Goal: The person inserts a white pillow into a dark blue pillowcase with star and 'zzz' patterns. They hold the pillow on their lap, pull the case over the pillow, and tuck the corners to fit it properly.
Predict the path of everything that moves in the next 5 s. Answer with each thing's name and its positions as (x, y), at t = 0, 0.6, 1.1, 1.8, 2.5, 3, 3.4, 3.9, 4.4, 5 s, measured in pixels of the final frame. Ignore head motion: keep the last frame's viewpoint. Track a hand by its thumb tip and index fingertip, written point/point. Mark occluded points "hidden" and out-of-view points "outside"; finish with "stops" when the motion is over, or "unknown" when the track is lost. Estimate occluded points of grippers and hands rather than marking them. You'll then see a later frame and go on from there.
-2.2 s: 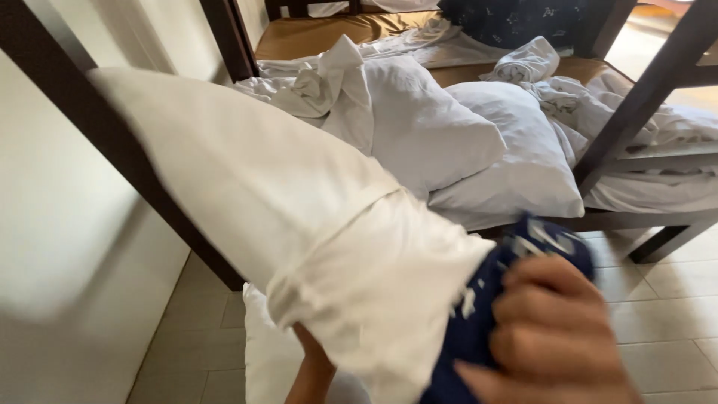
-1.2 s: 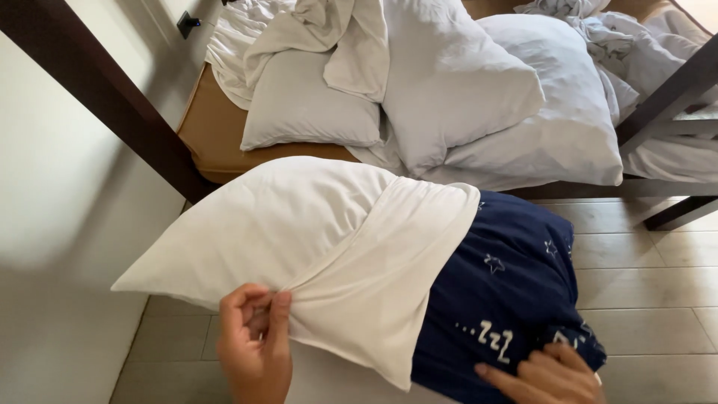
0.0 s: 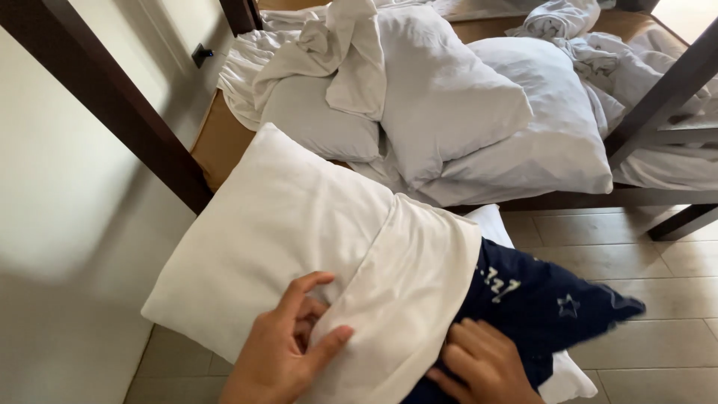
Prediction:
white pillowcase: (314, 264) (302, 266) (308, 272) (317, 251) (321, 242) (322, 197) (336, 252) (326, 258) (317, 274) (301, 272)
navy pillow with star and zzz pattern: (522, 314) (492, 304) (488, 295) (487, 299) (485, 294) (527, 194) (525, 276) (530, 296) (525, 301) (498, 289)
left hand: (351, 333)/(333, 280) (313, 209)/(300, 174) (302, 363)/(290, 357) (412, 354)/(369, 306) (411, 382)/(354, 336) (407, 356)/(350, 313) (395, 352)/(347, 313) (376, 321)/(343, 293) (358, 353)/(344, 330) (255, 342)/(250, 341)
right hand: (423, 364)/(451, 365) (449, 356)/(469, 358) (478, 294)/(483, 305) (499, 284)/(492, 280) (482, 204)/(484, 173) (477, 256)/(485, 275) (467, 354)/(447, 334) (457, 395)/(443, 369) (439, 338)/(459, 265) (440, 345)/(459, 321)

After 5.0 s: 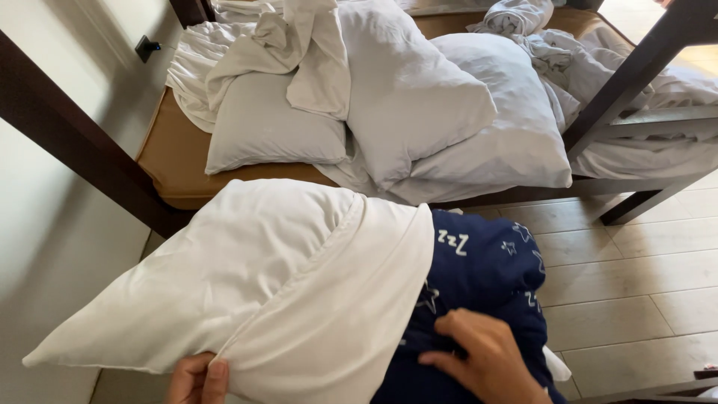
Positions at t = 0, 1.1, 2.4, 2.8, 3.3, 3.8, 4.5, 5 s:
white pillowcase: (269, 286) (275, 299) (302, 270) (272, 206) (317, 279) (297, 259) (304, 290) (293, 294)
navy pillow with star and zzz pattern: (477, 297) (481, 308) (495, 290) (508, 239) (494, 297) (490, 280) (502, 322) (491, 336)
left hand: (221, 369)/(215, 368) (298, 355)/(267, 330) unknown
right hand: (421, 361)/(439, 334) (450, 288)/(455, 256) (487, 197)/(491, 178) (419, 296)/(399, 292) (429, 402)/(420, 378) (401, 360)/(416, 321) outside/(424, 366) (412, 328)/(439, 260)

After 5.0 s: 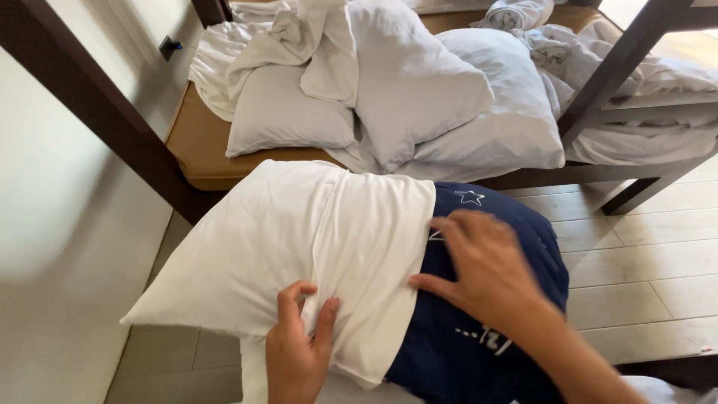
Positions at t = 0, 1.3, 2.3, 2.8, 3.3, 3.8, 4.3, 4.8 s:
white pillowcase: (303, 258) (279, 254) (271, 263) (270, 265) (302, 259) (285, 255) (277, 251) (277, 222)
navy pillow with star and zzz pattern: (482, 292) (469, 285) (484, 318) (466, 313) (475, 302) (448, 296) (459, 270) (637, 238)
left hand: (334, 306)/(310, 293) (393, 292)/(353, 231) (440, 236)/(398, 189) (372, 179)/(363, 168) (290, 317)/(273, 291) (242, 318)/(228, 313) (284, 299)/(287, 297) (244, 274)/(205, 174)
right hand: (411, 287)/(436, 226) (436, 299)/(438, 285) (440, 255)/(442, 244) (440, 252)/(445, 242) (461, 221)/(459, 217) (453, 220)/(458, 207) (421, 338)/(403, 285) (691, 164)/(608, 153)

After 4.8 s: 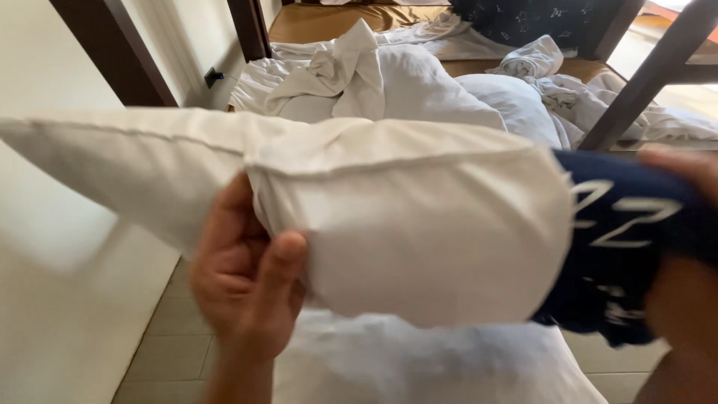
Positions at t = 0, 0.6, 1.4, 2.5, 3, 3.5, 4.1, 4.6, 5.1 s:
white pillowcase: (325, 202) (333, 275) (319, 277) (314, 264) (301, 273) (313, 267) (327, 210) (324, 270) (303, 281)
navy pillow with star and zzz pattern: (617, 241) (514, 311) (511, 283) (489, 285) (477, 286) (474, 279) (510, 261) (508, 280) (499, 295)
left hand: (302, 235)/(273, 164) (347, 360)/(341, 340) (326, 385)/(330, 380) (271, 243)/(260, 225) (229, 328)/(207, 341) (328, 283)/(286, 260) (313, 326)/(282, 302) (376, 308)/(337, 282) (238, 309)/(250, 322)
right hand: (654, 179)/(592, 172) (479, 220)/(470, 197) (473, 354)/(450, 322) (439, 369)/(471, 392) (459, 368)/(443, 357) (457, 313)/(444, 276) (483, 188)/(503, 167) (451, 353)/(434, 329) (471, 375)/(452, 358)

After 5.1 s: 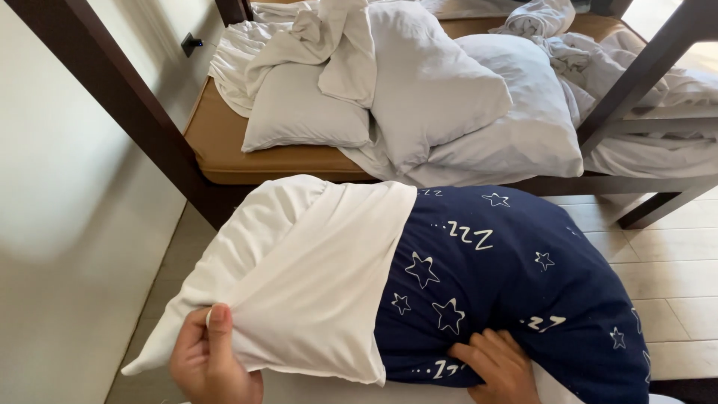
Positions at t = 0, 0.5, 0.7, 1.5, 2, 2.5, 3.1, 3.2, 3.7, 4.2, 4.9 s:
white pillowcase: (292, 278) (296, 280) (290, 279) (302, 277) (304, 274) (315, 285) (286, 184) (309, 223) (329, 247) (316, 254) (313, 270)
navy pillow with star and zzz pattern: (505, 286) (512, 297) (505, 303) (513, 311) (497, 299) (498, 301) (606, 188) (561, 221) (522, 268) (516, 272) (509, 286)
left hand: (219, 312)/(233, 325) (278, 342)/(267, 331) (260, 334)/(236, 304) (262, 338)/(249, 293) (196, 317)/(163, 314) (280, 292)/(244, 286) (257, 275)/(214, 261) (298, 285)/(264, 259) (313, 283)/(310, 280) (249, 306)/(263, 309) (173, 314)/(185, 315)
right hand: (473, 369)/(454, 353) (422, 256)/(443, 206) (411, 277)/(434, 270) (457, 286)/(480, 292) (454, 328)/(477, 336) (427, 213)/(439, 190) (502, 257)/(513, 283) (455, 295)/(472, 313) (423, 354)/(443, 347) (421, 326)/(440, 312) (421, 385)/(445, 377)

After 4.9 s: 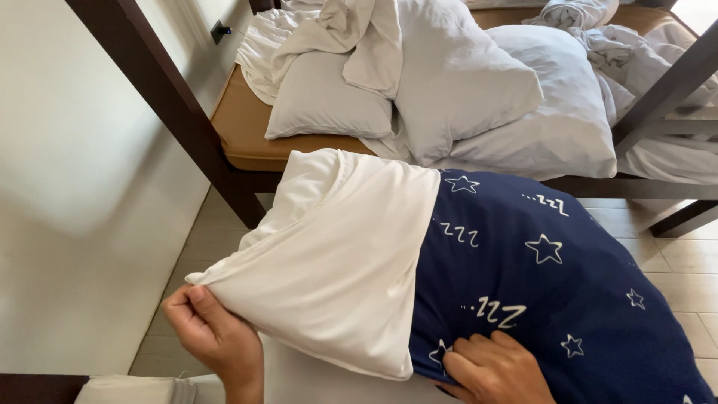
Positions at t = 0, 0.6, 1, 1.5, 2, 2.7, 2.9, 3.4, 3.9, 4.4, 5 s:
white pillowcase: (331, 258) (345, 266) (331, 273) (335, 276) (332, 270) (353, 273) (340, 237) (349, 225) (341, 257) (367, 260) (343, 264)
navy pillow with star and zzz pattern: (533, 286) (547, 289) (529, 293) (538, 299) (550, 302) (553, 308) (581, 293) (601, 253) (548, 281) (555, 277) (553, 295)
left hand: (195, 292)/(207, 294) (334, 301)/(285, 276) (237, 326)/(248, 319) (330, 272)/(290, 237) (259, 178)/(261, 181) (300, 238)/(269, 210) (240, 227)/(199, 179) (331, 267)/(302, 237) (205, 277)/(215, 281) (307, 272)/(286, 268) (268, 236)/(256, 220)
right hand: (435, 381)/(460, 374) (459, 357)/(479, 351) (442, 245)/(457, 236) (447, 297)/(466, 284) (452, 305)/(475, 298) (467, 227)/(469, 226) (530, 191)/(530, 159) (479, 289)/(465, 286) (464, 369)/(460, 342) (447, 274)/(478, 225) (423, 380)/(463, 373)

